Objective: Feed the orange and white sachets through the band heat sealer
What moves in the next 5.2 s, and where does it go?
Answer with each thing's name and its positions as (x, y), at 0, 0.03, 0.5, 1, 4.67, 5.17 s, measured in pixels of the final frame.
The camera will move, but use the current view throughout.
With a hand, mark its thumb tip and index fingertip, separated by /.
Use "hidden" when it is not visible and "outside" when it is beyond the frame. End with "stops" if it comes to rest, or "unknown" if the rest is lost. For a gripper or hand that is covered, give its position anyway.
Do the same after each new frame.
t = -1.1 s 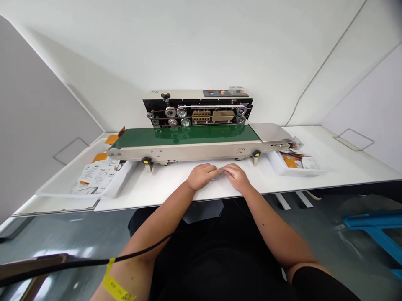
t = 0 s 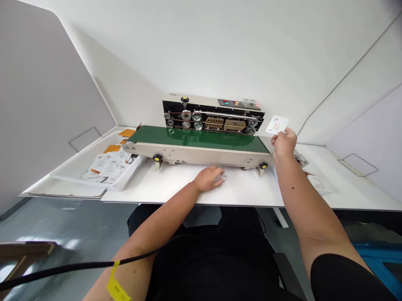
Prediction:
white sachet: (277, 125) (274, 127) (253, 132) (232, 131) hidden hidden
left hand: (222, 181)/(224, 175) (222, 181)/(223, 175) (223, 182)/(223, 179) (223, 193)/(227, 182) (218, 173)/(214, 175) (219, 173)/(215, 176)
right hand: (278, 129)/(277, 129) (274, 130)/(275, 130) (252, 135)/(259, 135) (238, 132)/(240, 131) (289, 162)/(298, 163) unknown

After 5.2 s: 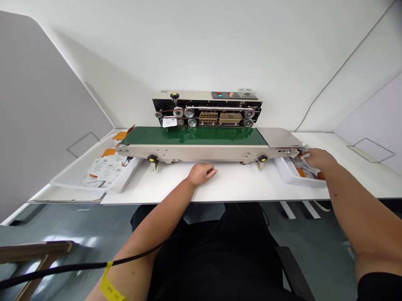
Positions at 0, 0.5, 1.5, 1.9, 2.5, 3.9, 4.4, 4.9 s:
bunch of orange and white sachets: hidden (321, 155) (241, 181) (240, 179) (236, 179) stops
white sachet: hidden hidden hidden (219, 174) (222, 173) (241, 126) (266, 122) (239, 123)
left hand: (216, 170)/(212, 173) (215, 170)/(211, 174) (213, 165)/(212, 170) (221, 183)/(224, 169) (219, 179)/(220, 169) (214, 172)/(215, 164) stops

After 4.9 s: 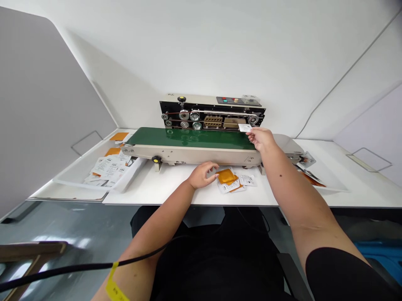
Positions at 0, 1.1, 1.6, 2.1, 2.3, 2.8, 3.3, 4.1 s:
white sachet: (245, 128) (169, 125) (169, 125) (169, 125) (169, 125) (169, 125) hidden hidden
orange sachet: (227, 176) (222, 178) (223, 170) (218, 177) (220, 178) (223, 182) (221, 178) (221, 184)
left hand: (218, 176)/(219, 169) (220, 177)/(223, 173) (216, 166)/(216, 164) (219, 172)/(221, 166) (220, 173)/(220, 168) (223, 177)/(224, 172) stops
right hand: (249, 130)/(251, 128) (224, 189)/(223, 172) (226, 169)/(224, 168) (222, 175)/(220, 171) (226, 173)/(224, 170) (227, 173)/(224, 172) (224, 176)/(225, 179) (224, 175)/(223, 175)

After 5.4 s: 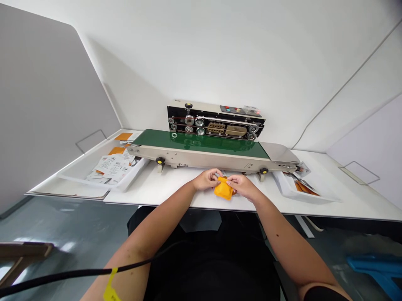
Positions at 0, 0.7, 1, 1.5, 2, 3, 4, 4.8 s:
orange sachet: (224, 189) (225, 178) (223, 179) (224, 187) (225, 178) (224, 184) (260, 138) (233, 134)
left hand: (223, 184)/(221, 178) (222, 175)/(220, 171) (221, 172)/(217, 171) (224, 180)/(222, 178) (223, 179)/(220, 176) (222, 178)/(221, 175) (222, 177)/(220, 174) (216, 187)/(224, 177)
right hand: (225, 182)/(226, 185) (231, 176)/(231, 179) (226, 180)/(228, 182) (227, 180)/(227, 179) (232, 176)/(234, 177) (227, 183)/(227, 177) (260, 139)/(264, 137) (221, 191)/(220, 177)

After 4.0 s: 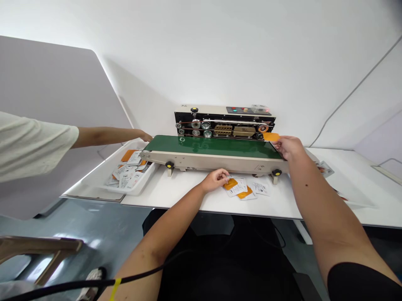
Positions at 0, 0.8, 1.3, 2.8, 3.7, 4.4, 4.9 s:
orange sachet: (271, 137) (241, 135) (241, 135) (241, 135) (241, 135) hidden hidden
orange sachet: (231, 184) (230, 183) (234, 182) (234, 181) (235, 177) (255, 158) (266, 136)
left hand: (231, 179)/(228, 177) (226, 189)/(233, 179) (231, 183)/(233, 181) (229, 177)/(229, 172) (229, 174)/(226, 170) stops
right hand: (270, 139)/(276, 136) (231, 194)/(229, 179) (235, 189)/(232, 179) (237, 184)/(237, 174) (235, 186)/(238, 172) (262, 163)/(262, 149) (271, 137)/(277, 133)

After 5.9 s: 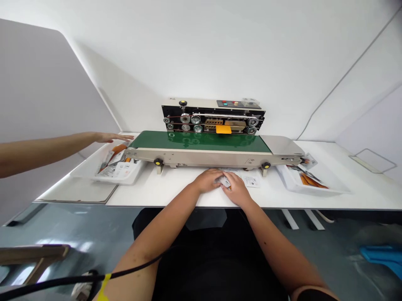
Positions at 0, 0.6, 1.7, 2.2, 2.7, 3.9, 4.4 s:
white sachet: (224, 181) (224, 176) (221, 177) (224, 171) (262, 142) (244, 130) (227, 130)
left hand: (222, 186)/(227, 176) (216, 169)/(219, 169) (222, 174)/(220, 169) (220, 174)/(223, 171) (220, 179)/(220, 170) (221, 180)/(218, 175) (224, 190)/(228, 178)
right hand: (223, 185)/(222, 173) (225, 182)/(225, 170) (227, 176)/(228, 176) (225, 174)/(227, 165) (263, 145)/(270, 140) (249, 127)/(253, 128) (224, 185)/(223, 177)

